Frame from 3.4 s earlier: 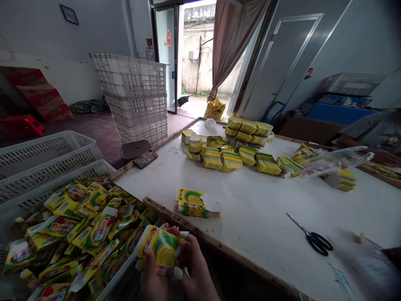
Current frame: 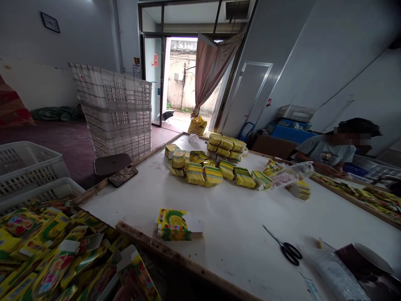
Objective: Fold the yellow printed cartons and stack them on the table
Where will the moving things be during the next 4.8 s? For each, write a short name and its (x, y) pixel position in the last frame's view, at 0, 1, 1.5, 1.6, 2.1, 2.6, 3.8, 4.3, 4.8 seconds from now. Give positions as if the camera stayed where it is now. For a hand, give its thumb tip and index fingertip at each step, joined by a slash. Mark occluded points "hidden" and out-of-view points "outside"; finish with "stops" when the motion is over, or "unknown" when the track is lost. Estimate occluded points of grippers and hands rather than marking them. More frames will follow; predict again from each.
yellow printed carton: (175, 222) (175, 222) (175, 222) (175, 222) (175, 222) (175, 222) (173, 221) (131, 281) (125, 300)

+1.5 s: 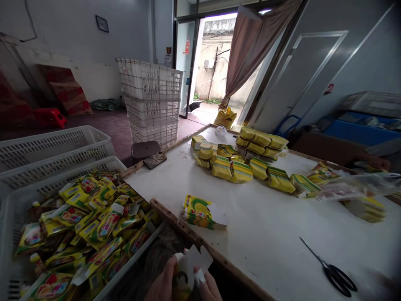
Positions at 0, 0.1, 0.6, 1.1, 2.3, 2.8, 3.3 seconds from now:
yellow printed carton: (187, 274) (191, 277) (180, 292) (178, 280) hidden hidden hidden
yellow printed carton: (200, 209) (200, 209) (200, 209) (200, 209) (197, 208) (163, 248) (158, 261)
right hand: (193, 268)/(183, 259) (188, 272)/(182, 257) (184, 285)/(181, 257) (186, 294)/(175, 275) (213, 218)/(207, 204) (174, 269)/(182, 238) (164, 296)/(167, 269)

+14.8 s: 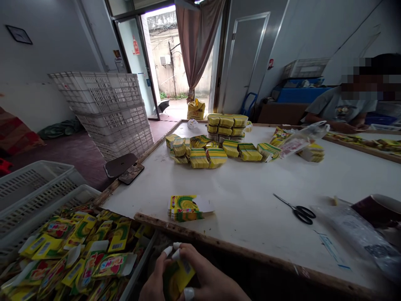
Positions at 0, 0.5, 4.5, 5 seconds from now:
yellow printed carton: (186, 204) (186, 204) (176, 258) (185, 262)
right hand: (183, 300)/(174, 264) (184, 290)/(179, 256) (177, 264)/(173, 270) (183, 252)/(173, 239)

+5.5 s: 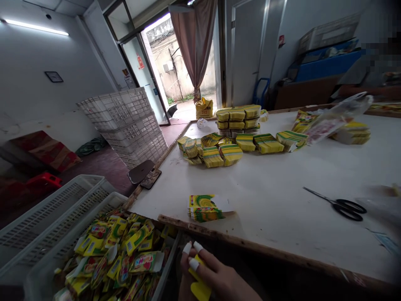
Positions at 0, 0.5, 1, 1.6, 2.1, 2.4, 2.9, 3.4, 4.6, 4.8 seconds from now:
yellow printed carton: (205, 203) (205, 203) (203, 206) (178, 253) (190, 245) (183, 250) (187, 252) (201, 273) (204, 269) (208, 271)
left hand: (204, 271)/(192, 252) (211, 281)/(194, 250) (149, 265)/(157, 257) (154, 252)/(172, 231) (182, 248)/(182, 245) (191, 255)/(177, 238) (189, 255)/(186, 252) outside/(199, 250) (206, 284)/(197, 253) (212, 287)/(201, 253)
right hand: (200, 282)/(186, 257) (221, 278)/(206, 281) (222, 213)/(212, 199) (197, 288)/(190, 244) (199, 258)/(196, 255) (201, 258)/(190, 250) (202, 259)/(197, 257) (207, 284)/(198, 283) (212, 279)/(202, 266) (217, 287)/(208, 275)

